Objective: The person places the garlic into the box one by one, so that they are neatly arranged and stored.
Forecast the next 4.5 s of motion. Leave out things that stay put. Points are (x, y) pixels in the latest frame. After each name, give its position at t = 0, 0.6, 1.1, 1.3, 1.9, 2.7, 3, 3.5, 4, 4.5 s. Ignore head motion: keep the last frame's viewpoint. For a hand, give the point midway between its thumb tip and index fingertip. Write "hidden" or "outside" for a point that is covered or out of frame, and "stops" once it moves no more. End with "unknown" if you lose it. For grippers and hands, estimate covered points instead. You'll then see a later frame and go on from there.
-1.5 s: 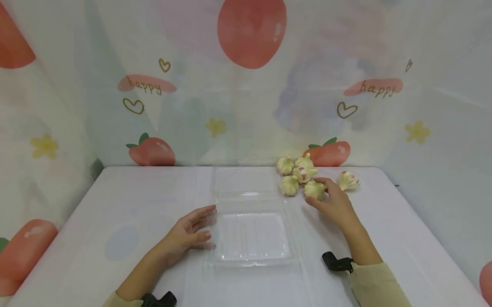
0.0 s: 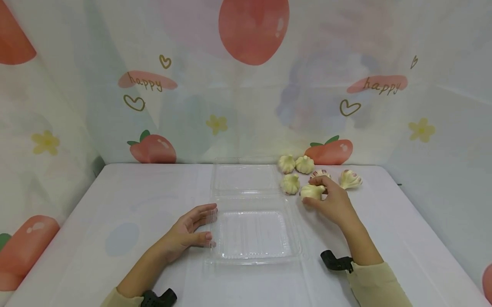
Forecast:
pale garlic bulb: (311, 194) (310, 190) (304, 188) (300, 189) (292, 193) (262, 215) (254, 224) (249, 232) (244, 241) (238, 246)
right hand: (315, 190) (313, 188) (307, 187) (304, 188) (294, 193) (265, 216) (257, 225) (252, 233) (248, 240) (248, 244)

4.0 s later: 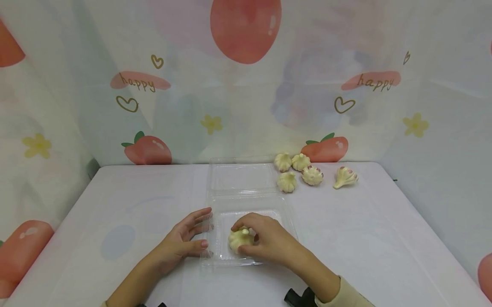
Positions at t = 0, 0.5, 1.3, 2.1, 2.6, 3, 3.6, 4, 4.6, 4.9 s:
pale garlic bulb: (241, 240) (236, 246) (225, 246) stops
right hand: (245, 239) (245, 243) (243, 244) (263, 214) (291, 182) (304, 169) (303, 176) (304, 177) (301, 181) (298, 185)

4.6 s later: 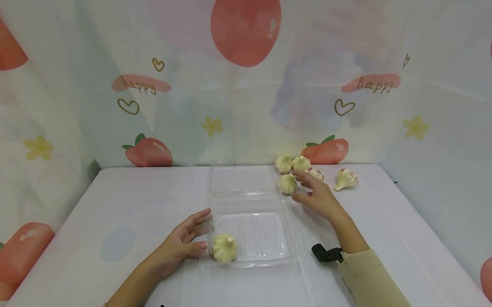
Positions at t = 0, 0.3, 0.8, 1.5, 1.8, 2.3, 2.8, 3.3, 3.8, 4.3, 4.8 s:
pale garlic bulb: (288, 184) (288, 187) (288, 194) (290, 196) (292, 194) (294, 190) (295, 187) (290, 187) (285, 190) (280, 194) (281, 194)
right hand: (301, 183) (299, 187) (298, 192) (298, 193) (300, 192) (302, 188) (302, 185) (298, 186) (293, 190) (288, 194) (289, 193)

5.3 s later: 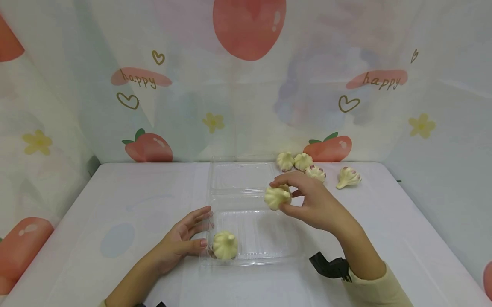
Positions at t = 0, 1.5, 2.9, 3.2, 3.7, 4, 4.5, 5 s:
pale garlic bulb: (278, 197) (253, 222) (250, 241) stops
right hand: (285, 196) (261, 222) (258, 239) (256, 239) (252, 238) (252, 238) (252, 235) (261, 224)

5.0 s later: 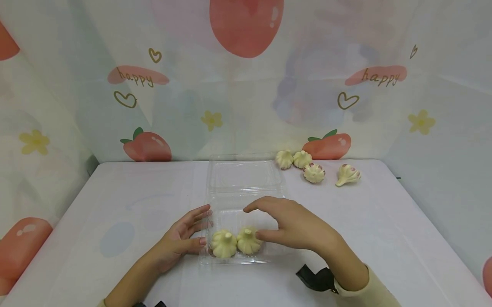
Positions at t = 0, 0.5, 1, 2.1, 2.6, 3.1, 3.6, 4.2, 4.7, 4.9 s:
garlic bulb with purple marks: (314, 173) (314, 173) (314, 173) (314, 173) (312, 174) (316, 174) (319, 176) (312, 188) (309, 186) (308, 184)
right hand: (260, 222) (273, 208) (284, 195) (306, 173) (310, 172) (317, 171) (322, 178) (318, 183) (314, 184) (312, 182)

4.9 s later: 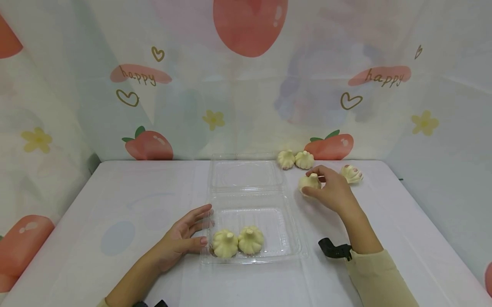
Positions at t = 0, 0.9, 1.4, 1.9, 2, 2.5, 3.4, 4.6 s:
garlic bulb with purple marks: (310, 184) (299, 179) (287, 180) (277, 182) (275, 182) (264, 183) (240, 197) (226, 215)
right hand: (314, 183) (303, 178) (291, 180) (281, 183) (279, 183) (268, 185) (246, 200) (234, 220)

